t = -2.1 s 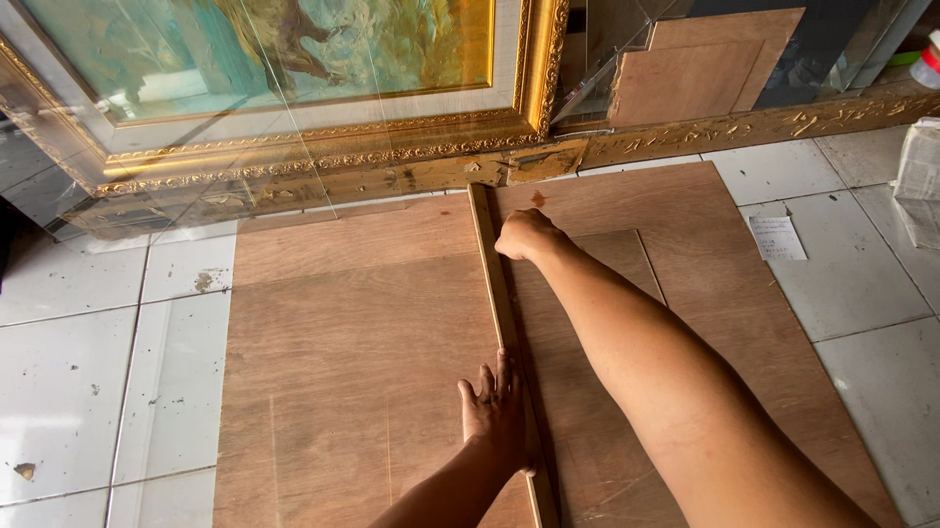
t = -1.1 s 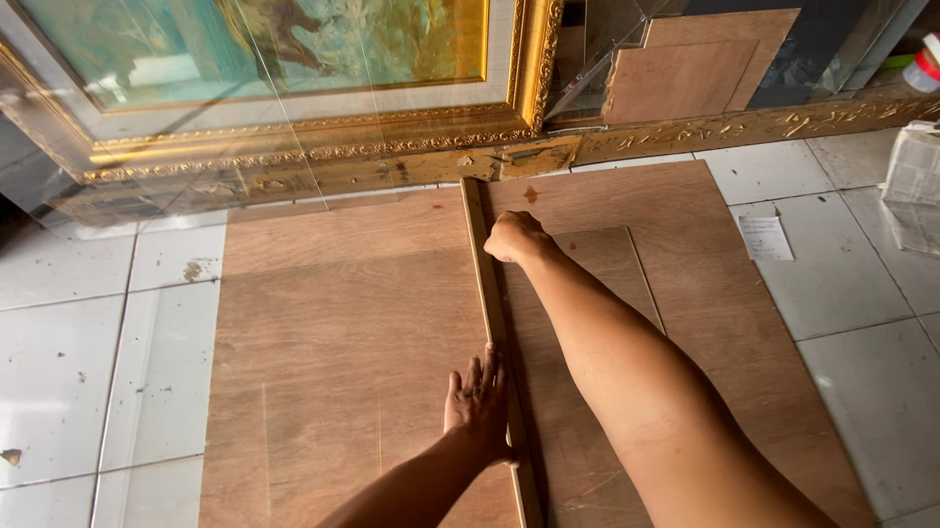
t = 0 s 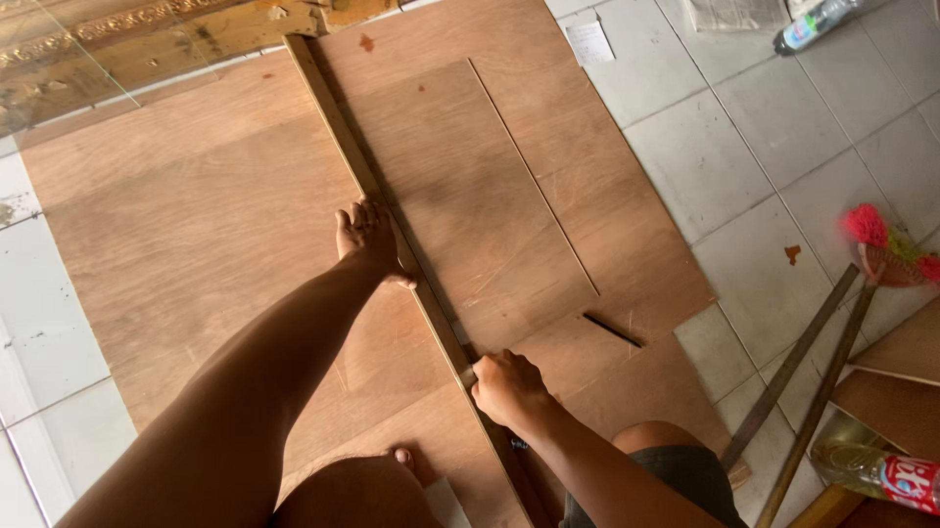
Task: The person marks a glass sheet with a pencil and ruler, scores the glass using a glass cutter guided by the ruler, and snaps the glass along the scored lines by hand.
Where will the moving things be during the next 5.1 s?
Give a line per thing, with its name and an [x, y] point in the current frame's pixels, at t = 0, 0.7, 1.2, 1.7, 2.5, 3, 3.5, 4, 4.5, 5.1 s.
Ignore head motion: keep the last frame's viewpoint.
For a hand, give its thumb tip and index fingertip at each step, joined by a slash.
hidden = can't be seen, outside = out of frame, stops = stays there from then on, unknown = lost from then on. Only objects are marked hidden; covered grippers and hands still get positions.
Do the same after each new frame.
long wooden straightedge: [433, 315] [441, 322] [566, 303] [677, 310] [673, 275] stops
glass cutter: [470, 375] [467, 326] [593, 300] [688, 295] [657, 292] stops
large clear glass sheet: [301, 264] [301, 264] [301, 264] [301, 264] [301, 264] [321, 274] [328, 284] [332, 290] stops
left hand: [419, 287]/[381, 201] [413, 282]/[389, 236] [486, 313]/[478, 275] [428, 323]/[413, 285] [191, 378]/[161, 407] [155, 404]/[123, 434] [165, 434]/[134, 454] [77, 490]/[70, 506] [65, 473]/[64, 504] [28, 470]/[88, 488]
right hand: [484, 379]/[482, 385] [458, 360]/[479, 344] [556, 325]/[578, 320] [668, 303]/[689, 303] [559, 250]/[573, 249] [567, 239]/[586, 249] [564, 248]/[579, 254] [567, 246]/[576, 252] [579, 234]/[588, 253] [580, 214]/[575, 242]

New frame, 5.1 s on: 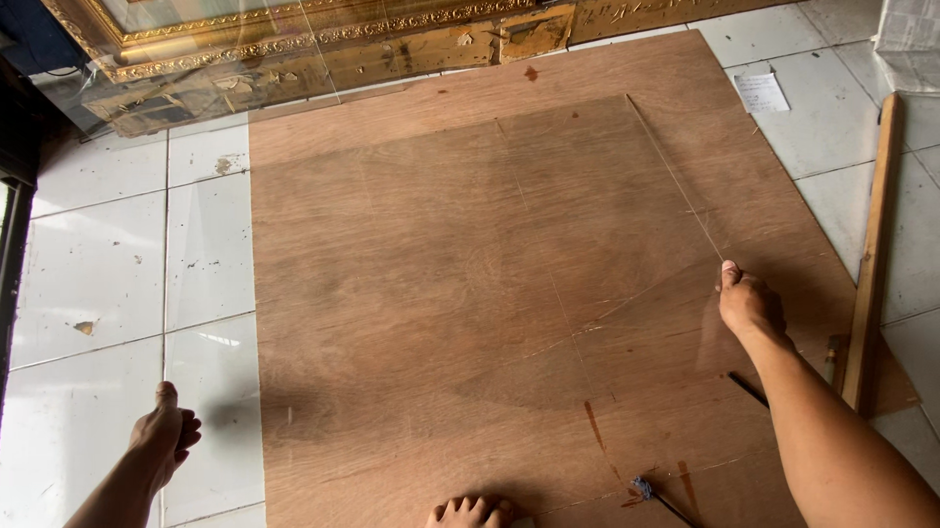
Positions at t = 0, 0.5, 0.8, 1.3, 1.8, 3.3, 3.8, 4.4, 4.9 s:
large clear glass sheet: [448, 286] [365, 290] [434, 244] stops
smaller clear glass piece: hidden [634, 240] [638, 243] [641, 256] [679, 246] [624, 216] [605, 205] [597, 213] [603, 214]
long metal ruler: outside outside outside outside outside outside outside [837, 338] [808, 366]
left hand: [164, 383]/[197, 418] [172, 383]/[192, 432] [239, 340]/[197, 353] [612, 298]/[615, 310] [644, 293]/[638, 279] [543, 253]/[541, 246] [507, 226]/[496, 224] [493, 233]/[497, 213] [490, 231]/[492, 217]
right hand: [729, 260]/[716, 294] [747, 252]/[734, 289] [756, 252]/[747, 283] [766, 255]/[756, 278] outside/[817, 290] outside outside [786, 325]/[789, 352] [748, 348]/[751, 362]

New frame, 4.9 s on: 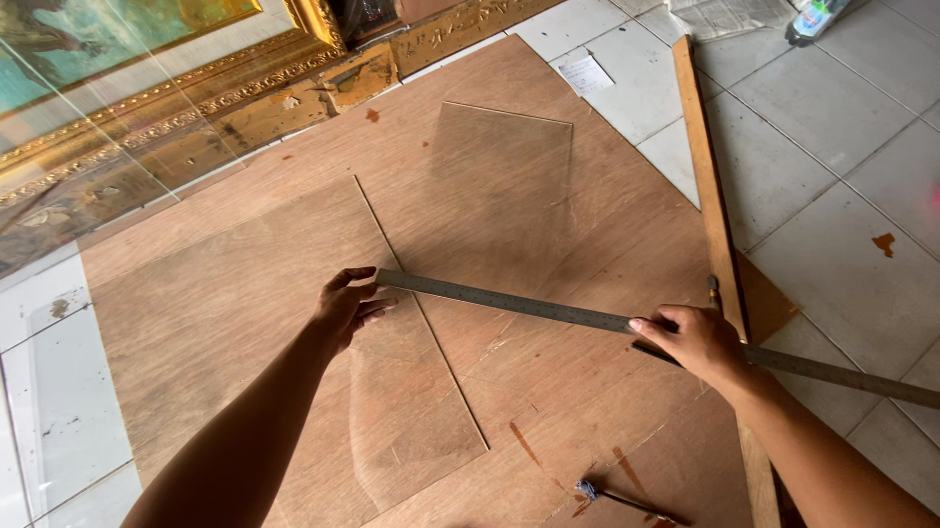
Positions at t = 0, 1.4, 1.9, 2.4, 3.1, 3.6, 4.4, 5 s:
smaller clear glass piece: [477, 235] [476, 238] [481, 235] [498, 249] [548, 258] [560, 202] outside outside
long metal ruler: [676, 334] [739, 279] [786, 195] [818, 319] [841, 407] stops
left hand: [373, 288]/[372, 272] [381, 293]/[382, 273] [386, 302]/[392, 283] [430, 299]/[442, 299] [456, 278]/[472, 274] [429, 204]/[463, 221] outside/[414, 11] [361, 35]/[385, 42]
right hand: [637, 324]/[646, 334] [705, 254]/[722, 281] [740, 166]/[747, 172] [824, 296]/[823, 311] [542, 407]/[508, 302] [572, 113]/[527, 135] outside outside

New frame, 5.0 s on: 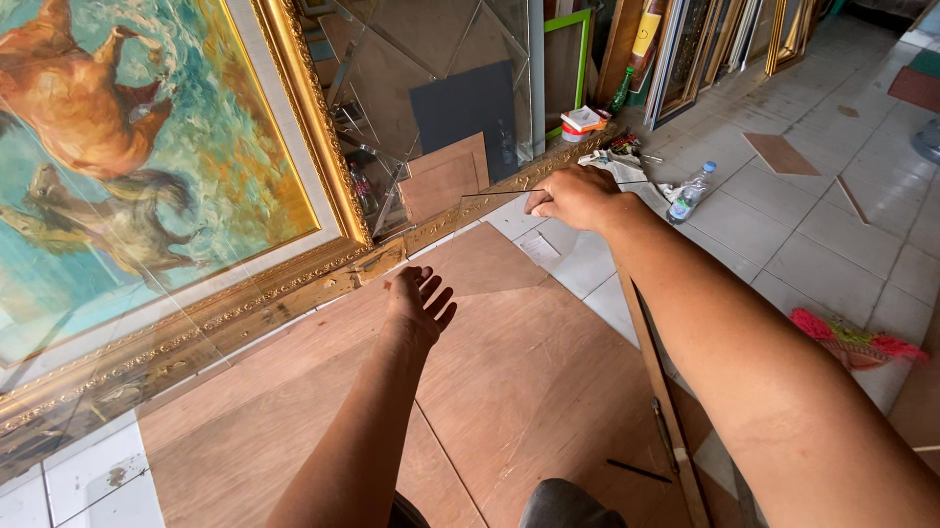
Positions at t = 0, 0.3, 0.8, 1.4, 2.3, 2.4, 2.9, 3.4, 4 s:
smaller clear glass piece: [514, 246] [517, 245] [513, 242] [471, 243] [20, 301] [4, 312] [35, 307] [51, 288] [43, 342]
left hand: [420, 271]/[430, 270] [427, 268]/[437, 265] [428, 266]/[438, 265] [354, 275]/[363, 275] [69, 354]/[112, 365] [55, 358]/[103, 367] [22, 360]/[83, 363] outside/[1, 350] [1, 369]/[54, 337]
right hand: [536, 212]/[529, 210] [535, 210]/[528, 207] [536, 204]/[527, 202] [525, 204]/[520, 204] [4, 258]/outside outside [5, 258]/outside outside [97, 313]/[104, 301]

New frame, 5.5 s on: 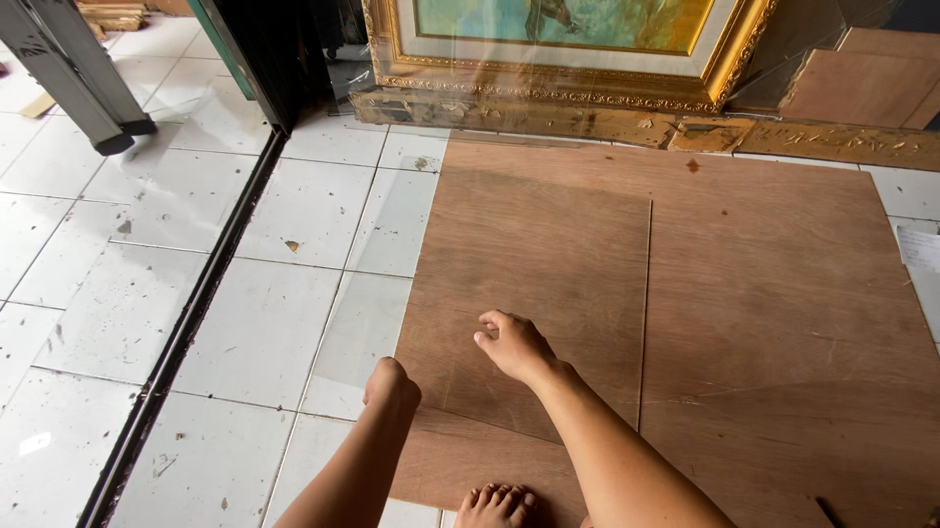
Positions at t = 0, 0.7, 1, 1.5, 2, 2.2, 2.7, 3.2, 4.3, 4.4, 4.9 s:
large clear glass sheet: [485, 301] [489, 298] [482, 284] [532, 197] [924, 142] outside outside outside [584, 310] [586, 302] [583, 293]
left hand: [374, 389]/[365, 390] [361, 351]/[363, 380] [362, 335]/[351, 355] [467, 170]/[406, 193] outside outside outside outside/[937, 102] [471, 253]/[456, 243] [517, 267]/[499, 237] [660, 417]/[682, 374]
right hand: [478, 335]/[481, 322] [474, 365]/[480, 333] [479, 440]/[465, 346] [578, 216]/[556, 217] outside outside outside outside [639, 321]/[650, 320] [661, 326]/[672, 323] [851, 500]/[862, 501]

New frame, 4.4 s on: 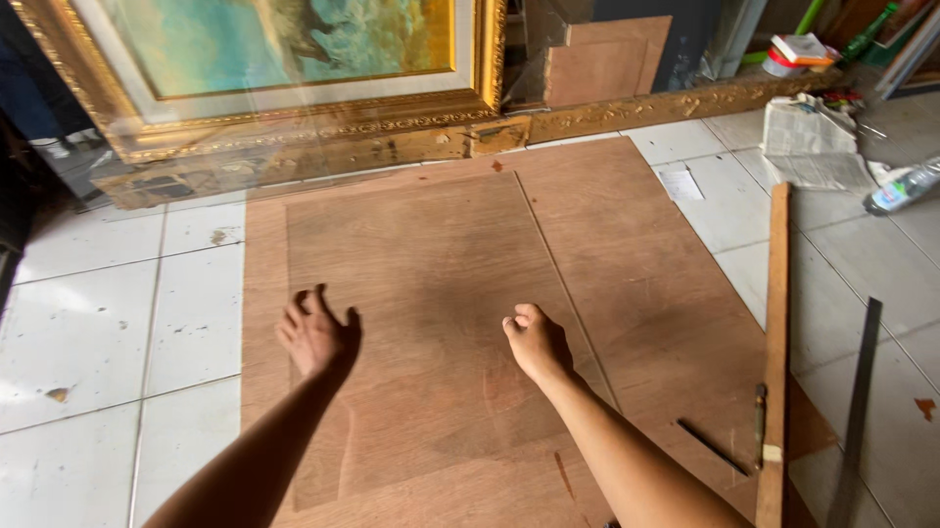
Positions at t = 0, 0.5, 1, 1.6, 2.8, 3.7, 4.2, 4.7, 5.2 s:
long metal ruler: [852, 455] [852, 455] outside outside [590, 342] [574, 396] [556, 398] [550, 408] [545, 431]
black pencil: [712, 447] [712, 447] [712, 447] [712, 447] [712, 447] [703, 414] [698, 396] [623, 401] [616, 401]
left hand: [354, 312]/[323, 289] [534, 405]/[540, 355] [565, 423]/[565, 374] [628, 367]/[616, 332] [431, 362]/[414, 355] [440, 439]/[450, 408] [422, 438]/[428, 391] [353, 450]/[337, 410] [300, 448]/[239, 466]
right hand: [505, 320]/[517, 312] [693, 405]/[701, 400] outside outside [633, 337]/[658, 354] [649, 411]/[670, 377] [695, 403]/[698, 400] [629, 417]/[611, 391] [621, 426]/[616, 402]

